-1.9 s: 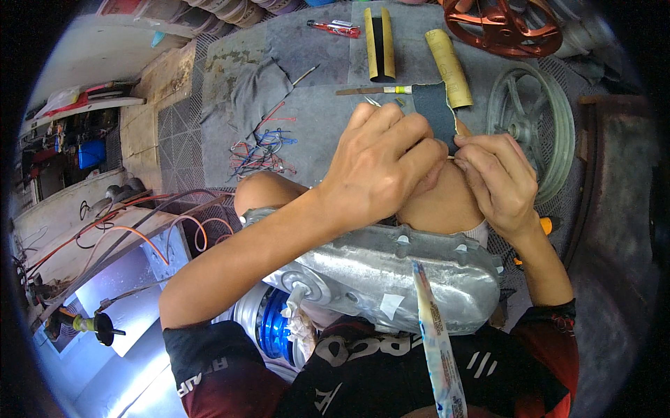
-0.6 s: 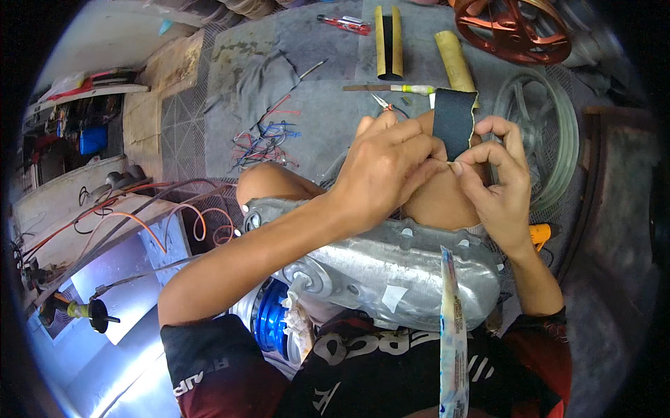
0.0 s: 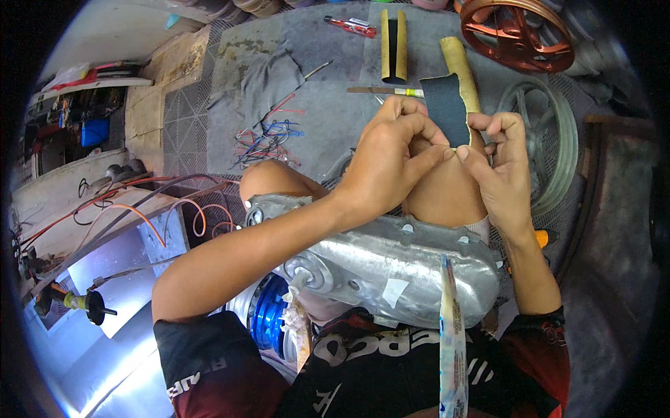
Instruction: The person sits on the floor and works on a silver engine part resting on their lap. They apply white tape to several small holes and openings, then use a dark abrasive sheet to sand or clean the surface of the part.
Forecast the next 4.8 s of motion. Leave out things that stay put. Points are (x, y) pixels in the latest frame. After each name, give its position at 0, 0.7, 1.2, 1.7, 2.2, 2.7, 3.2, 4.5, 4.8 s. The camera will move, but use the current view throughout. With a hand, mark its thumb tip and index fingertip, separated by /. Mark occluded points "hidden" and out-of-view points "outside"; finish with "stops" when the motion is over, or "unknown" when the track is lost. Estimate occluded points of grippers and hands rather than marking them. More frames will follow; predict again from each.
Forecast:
dark sandpaper sheet with yellow backing: (446, 110) (448, 101) (441, 98) (438, 97) (468, 144) (464, 145) (453, 121) (454, 106) (454, 103)
left hand: (443, 155)/(434, 141) (450, 140)/(429, 107) (447, 131)/(435, 104) (448, 134)/(444, 115) (444, 159)/(453, 135) (446, 175)/(435, 122) (444, 157)/(411, 102) (446, 142)/(420, 107) (446, 138)/(423, 108)
right hand: (463, 151)/(483, 127) (464, 139)/(478, 102) (462, 131)/(472, 94) (460, 132)/(468, 88) (474, 156)/(486, 124) (467, 175)/(486, 127) (459, 153)/(478, 107) (462, 139)/(484, 90) (463, 136)/(482, 87)

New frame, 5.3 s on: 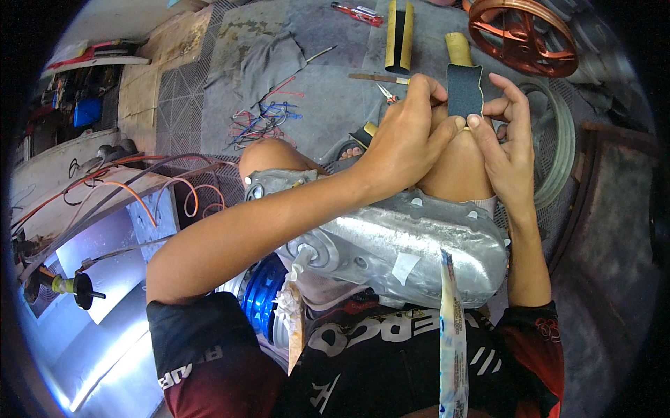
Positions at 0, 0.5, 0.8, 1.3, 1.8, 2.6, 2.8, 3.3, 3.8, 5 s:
dark sandpaper sheet with yellow backing: (465, 91) (462, 89) (466, 95) (470, 97) (466, 91) (465, 88) (463, 86) (465, 100) (471, 104) (369, 376)
left hand: (455, 121)/(435, 96) (460, 118)/(435, 83) (460, 121)/(434, 76) (465, 131)/(440, 80) (469, 118)/(444, 86) (461, 102)/(441, 86) (463, 99)/(451, 96) (456, 117)/(442, 107) (459, 121)/(446, 106) (400, 348)/(369, 358)
right hand: (471, 119)/(491, 77) (471, 114)/(488, 69) (469, 120)/(487, 75) (472, 128)/(485, 81) (470, 117)/(482, 77) (471, 104)/(483, 71) (470, 101)/(481, 68) (469, 110)/(476, 76) (471, 110)/(470, 94) (404, 385)/(456, 400)

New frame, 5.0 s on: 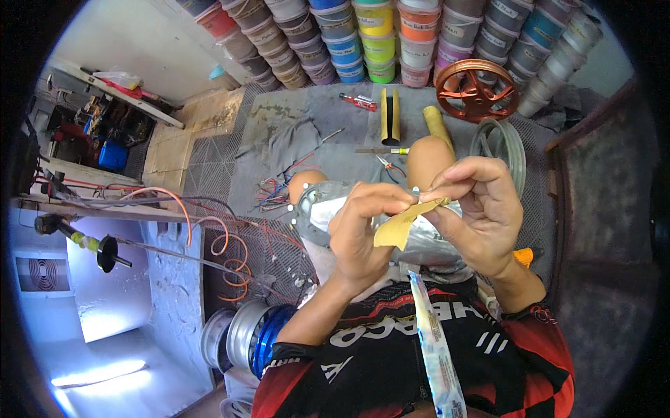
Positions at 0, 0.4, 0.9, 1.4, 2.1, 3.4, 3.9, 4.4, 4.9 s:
dark sandpaper sheet with yellow backing: (403, 222) (382, 214) (399, 221) (390, 232) (379, 246) (351, 253) (321, 244) hidden hidden
small yellow rolled sandpaper strip: hidden hidden hidden hidden hidden hidden (352, 260) (380, 287) (369, 276)
left hand: (418, 218)/(399, 201) (402, 232)/(390, 204) (391, 236)/(387, 217) (379, 244)/(375, 232) (370, 252)/(363, 244) (356, 255)/(351, 245) (329, 239)/(334, 231) (380, 299)/(371, 281) (357, 293)/(357, 281)
right hand: (426, 214)/(445, 169) (418, 219)/(428, 188) (406, 218)/(403, 204) (394, 234)/(386, 222) (383, 246)/(378, 239) (370, 253)/(366, 243) (356, 264)/(348, 254) (379, 290)/(380, 281) (372, 277)/(366, 270)

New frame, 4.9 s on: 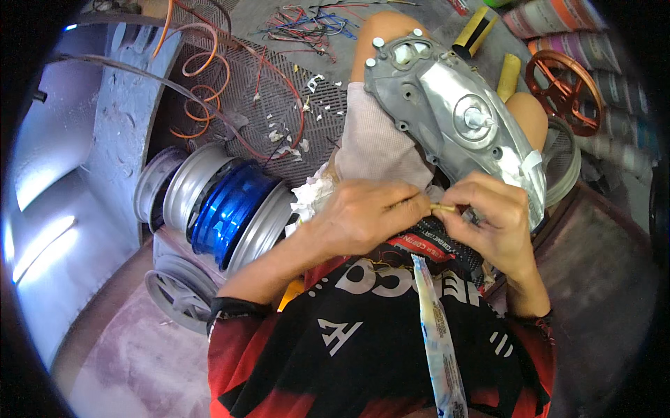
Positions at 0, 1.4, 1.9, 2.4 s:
small yellow rolled sandpaper strip: (443, 208) (410, 132) stops
silver engine cover: (461, 125) (451, 108) stops
left hand: (410, 217)/(419, 202) (372, 123)/(372, 105) (368, 119)/(365, 99) (366, 118)/(364, 100)
right hand: (444, 211)/(448, 200) (434, 150)/(423, 137) (430, 149)/(421, 140) (428, 148)/(425, 142)

